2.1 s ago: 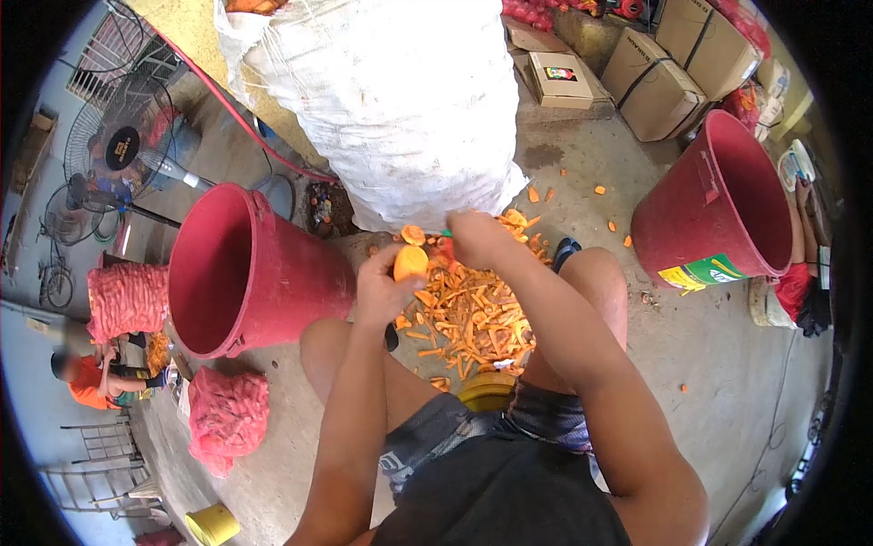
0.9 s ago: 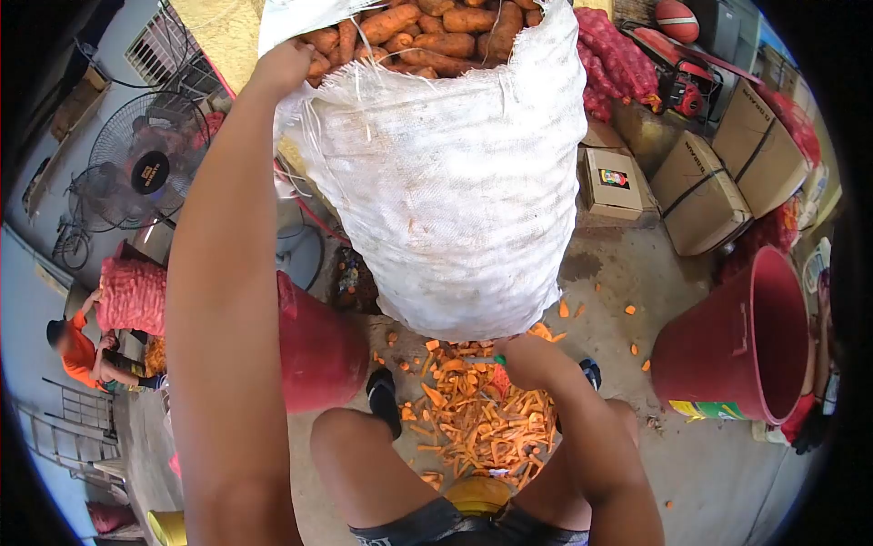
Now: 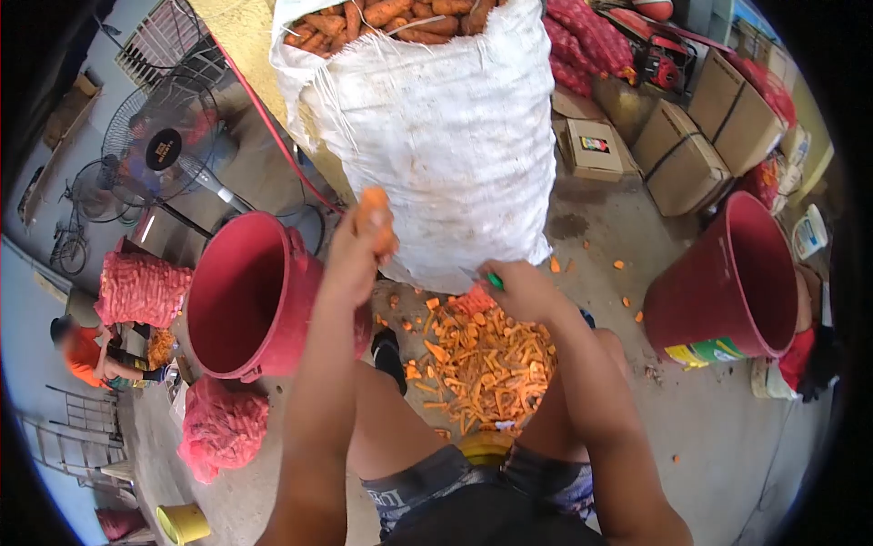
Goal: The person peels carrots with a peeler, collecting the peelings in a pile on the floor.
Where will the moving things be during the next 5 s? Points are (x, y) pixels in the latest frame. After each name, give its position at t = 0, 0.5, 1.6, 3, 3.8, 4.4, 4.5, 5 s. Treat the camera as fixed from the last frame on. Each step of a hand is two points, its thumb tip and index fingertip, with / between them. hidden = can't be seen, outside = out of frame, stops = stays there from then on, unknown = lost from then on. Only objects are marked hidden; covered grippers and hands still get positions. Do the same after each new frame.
short thick carrot: (377, 222) (435, 314) (440, 321) (437, 331) (440, 325) (440, 328) (443, 338) (438, 326)
green-handled knife: (488, 278) (464, 312) (508, 285) (513, 272) (502, 290) (499, 293) (506, 286) (502, 287)
orange-red peeler: (476, 298) (460, 327) (478, 309) (481, 292) (474, 310) (474, 313) (478, 303) (473, 308)
left hand: (376, 207)/(382, 204) (453, 315)/(436, 309) (452, 345)/(440, 295) (437, 362)/(439, 304) (449, 355)/(441, 298) (447, 358)/(442, 302) (442, 371)/(444, 309) (437, 353)/(439, 297)
right hand: (491, 289)/(482, 275) (471, 320)/(467, 307) (474, 316)/(479, 291) (479, 296)/(487, 278) (471, 317)/(475, 289) (469, 326)/(475, 294) (475, 312)/(482, 283) (470, 318)/(476, 289)

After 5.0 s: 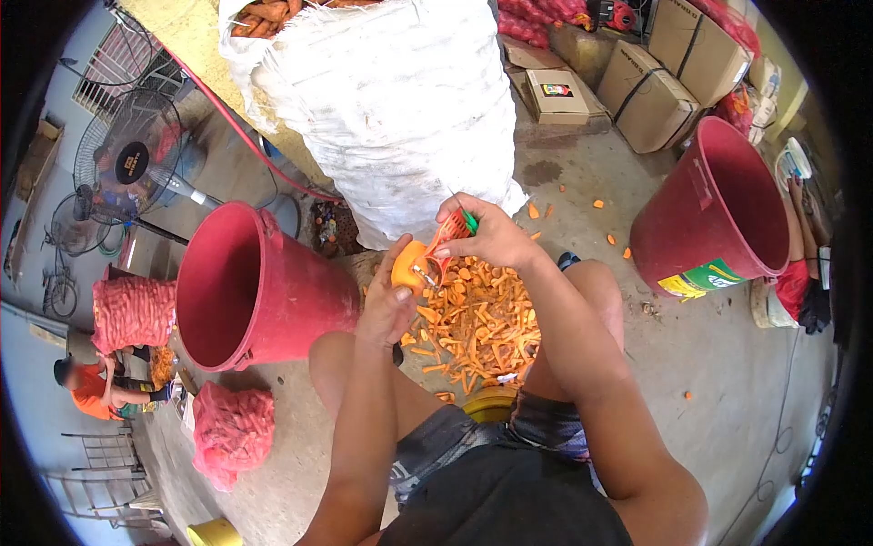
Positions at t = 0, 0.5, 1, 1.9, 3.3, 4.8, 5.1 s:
short thick carrot: (409, 266) (422, 291) (420, 275) (413, 267) (403, 269) (415, 257) (399, 267)
green-handled knife: (468, 217) (481, 203) (473, 213) (468, 222) (485, 202) (442, 252) (458, 252)
orange-red peeler: (442, 243) (456, 227) (449, 238) (446, 243) (454, 223) (438, 271) (463, 280)
left hand: (409, 291)/(408, 239) (425, 328)/(423, 256) (424, 300)/(419, 247) (418, 293)/(412, 244) (384, 292)/(410, 246) (415, 277)/(409, 242) (349, 267)/(414, 249)
right hand: (441, 253)/(442, 224) (452, 233)/(454, 212) (447, 247)/(447, 219) (443, 255)/(443, 227) (455, 224)/(462, 206) (447, 260)/(448, 248) (471, 267)/(474, 260)

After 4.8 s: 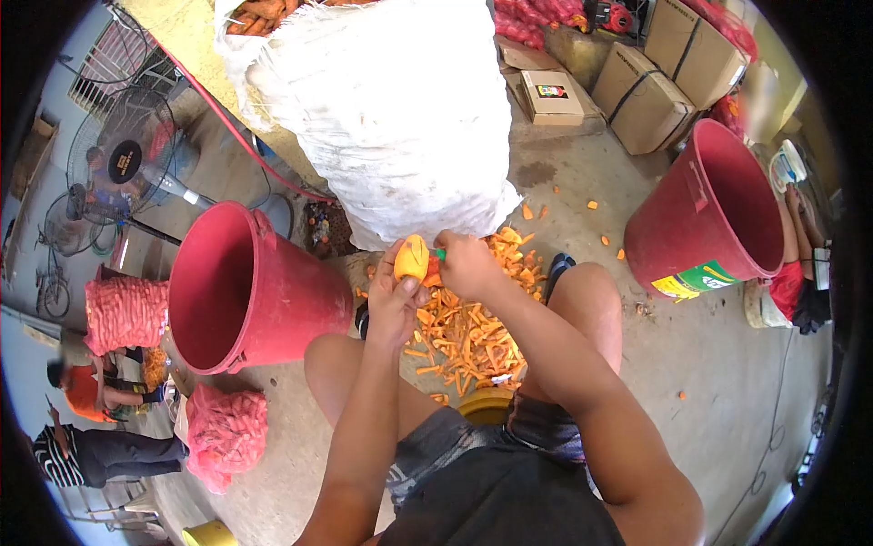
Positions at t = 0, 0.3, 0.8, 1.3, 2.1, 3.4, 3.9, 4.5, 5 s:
short thick carrot: (412, 259) (395, 269) (412, 273) (401, 283) hidden hidden hidden hidden hidden
slender carrot: hidden hidden hidden hidden hidden (405, 245) (411, 263) (391, 256) (399, 253)
green-handled knife: (438, 254) (454, 254) (438, 271) (463, 250) (479, 249) (447, 236) (465, 250) (446, 256) (442, 255)
orange-red peeler: (434, 273) (458, 281) (437, 290) (473, 282) (491, 274) (447, 265) (482, 290) (446, 284) (439, 275)
left hand: (412, 279)/(405, 243) (345, 269)/(410, 251) (427, 275)/(418, 268) (419, 291)/(410, 277) outside (398, 244)/(408, 244) (412, 264)/(414, 249) (387, 251)/(378, 248) (397, 256)/(391, 246)
right hand: (443, 262)/(444, 250) (467, 269)/(469, 262) (446, 277)/(440, 266) (479, 270)/(479, 266) (494, 255)/(485, 256) (448, 245)/(450, 240) (479, 265)/(472, 260) (457, 268)/(452, 259) (452, 265)/(449, 253)

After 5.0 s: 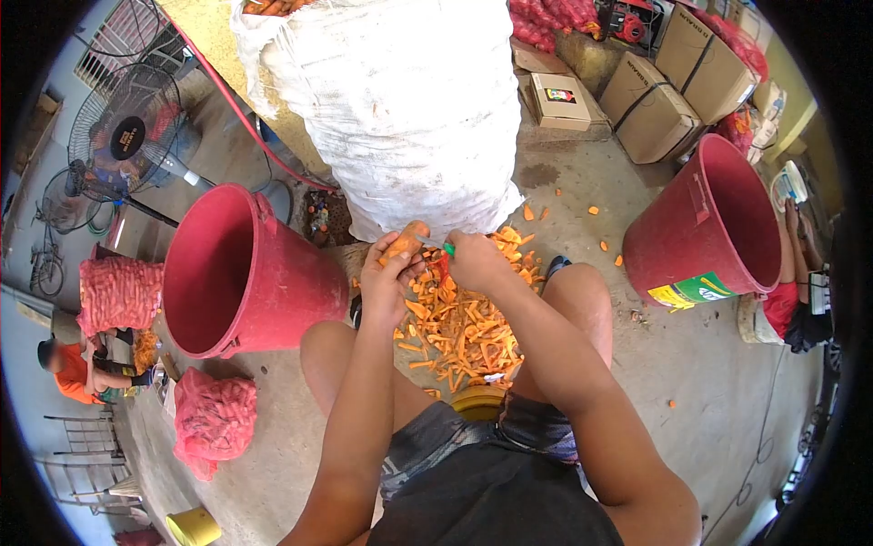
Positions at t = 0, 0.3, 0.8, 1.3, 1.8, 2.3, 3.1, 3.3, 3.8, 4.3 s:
slender carrot: (404, 244) (409, 245) (410, 253) (408, 261) (412, 261) (388, 258) (401, 276) (413, 270) (398, 274) (409, 284)
green-handled knife: (446, 248) (438, 254) (430, 261) (462, 253) (462, 250) (468, 230) (459, 233) (453, 239) (464, 222) (483, 197)
orange-red peeler: (442, 269) (442, 271) (433, 276) (474, 292) (469, 287) (442, 249) (435, 252) (436, 260) (441, 239) (457, 217)
left hand: (402, 247)/(396, 236) (417, 257)/(400, 239) (419, 263)/(401, 248) (413, 271)/(399, 258) (412, 278)/(398, 257) (372, 243)/(377, 224) (393, 253)/(410, 245) (406, 255)/(419, 244) (387, 256)/(406, 253) (404, 261)/(423, 267)
right hand: (455, 259)/(453, 247) (450, 264)/(454, 253) (447, 271)/(450, 257) (477, 272)/(478, 271) (473, 266)/(476, 268) (447, 261)/(453, 232) (438, 261)/(444, 228) (434, 272)/(435, 233) (441, 247)/(448, 212) (460, 226)/(469, 198)

